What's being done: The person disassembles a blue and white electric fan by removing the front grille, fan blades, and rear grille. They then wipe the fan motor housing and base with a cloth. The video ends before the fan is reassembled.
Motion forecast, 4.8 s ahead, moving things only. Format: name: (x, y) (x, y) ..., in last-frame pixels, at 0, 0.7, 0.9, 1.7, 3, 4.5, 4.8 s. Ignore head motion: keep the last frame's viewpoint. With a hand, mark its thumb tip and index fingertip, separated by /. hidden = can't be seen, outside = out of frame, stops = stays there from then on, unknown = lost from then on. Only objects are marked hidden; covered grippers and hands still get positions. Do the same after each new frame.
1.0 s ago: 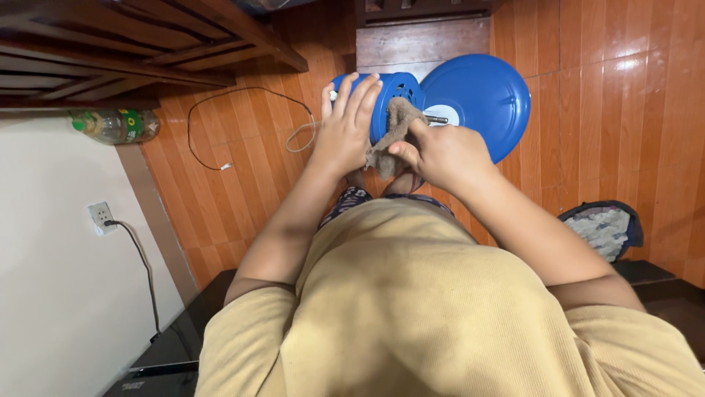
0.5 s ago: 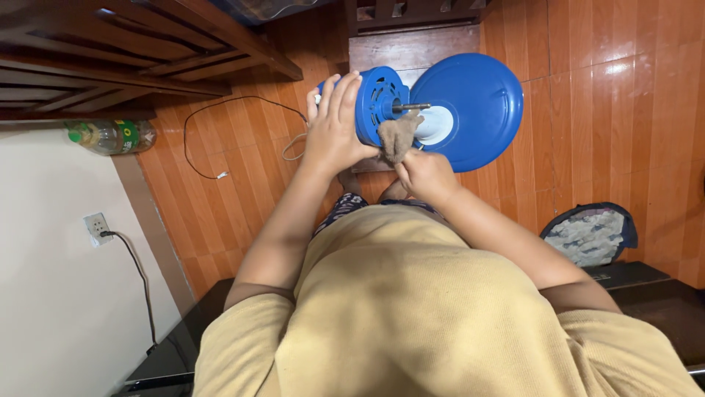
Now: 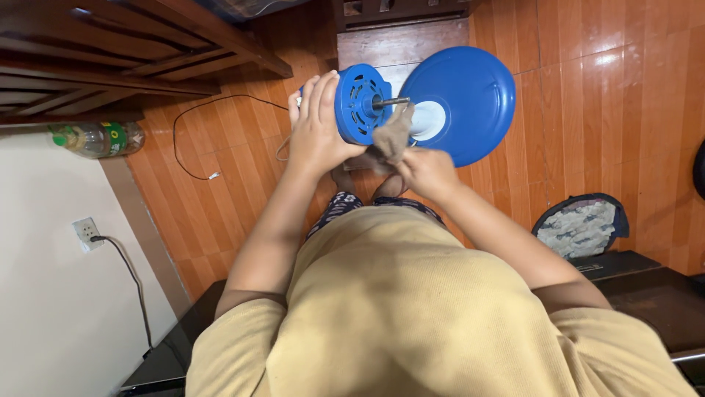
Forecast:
blue and white electric fan body: (410, 114) (415, 107) (419, 106) (421, 109) (427, 107) (453, 118) (461, 115)
brown wiping cloth: (391, 137) (390, 129) (395, 123) (396, 110) (419, 107) (432, 125) (419, 121)
left hand: (366, 142)/(334, 80) (371, 136)/(334, 80) (373, 140)/(338, 83) (372, 138)/(334, 83) (387, 113)/(351, 74) (375, 127)/(353, 90) (378, 126)/(353, 92)
right hand: (392, 163)/(397, 157) (387, 156)/(380, 142) (398, 127)/(389, 114) (394, 128)/(393, 105) (402, 87)/(394, 97) (423, 142)/(420, 128) (415, 150)/(421, 134)

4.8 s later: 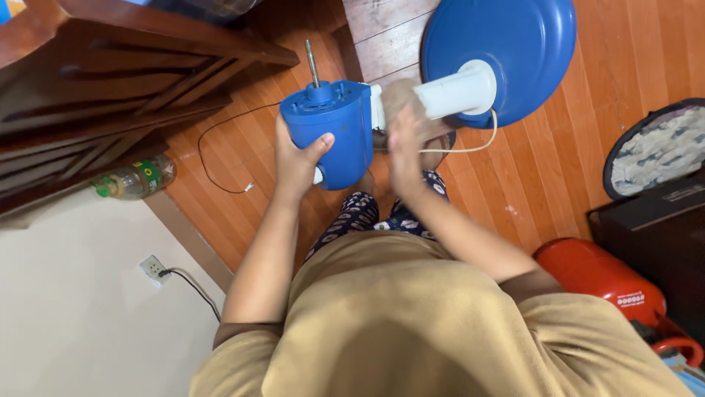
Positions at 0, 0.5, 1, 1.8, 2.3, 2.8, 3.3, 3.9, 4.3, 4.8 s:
blue and white electric fan body: (427, 99) (436, 100) (427, 108) (423, 110) (422, 107) (418, 104) (411, 105) (415, 118) (425, 120) (444, 113)
brown wiping cloth: (401, 103) (400, 106) (449, 105) (457, 95) (448, 117) (434, 115) (423, 95) (429, 94) (406, 119) (411, 92)
left hand: (333, 139)/(305, 105) (346, 151)/(311, 105) (348, 160)/(311, 113) (354, 169)/(309, 116) (359, 186)/(313, 114) (358, 189)/(315, 115) (356, 186)/(313, 109) (357, 188)/(318, 109) (356, 195)/(319, 114) (373, 206)/(414, 179)
right hand: (402, 137)/(407, 115) (416, 122)/(407, 104) (450, 104)/(443, 92) (451, 119)/(453, 108) (438, 129)/(441, 107) (439, 125)/(441, 120) (433, 109)/(438, 103) (439, 90)/(443, 80) (424, 114)/(417, 100) (476, 90)/(442, 82)

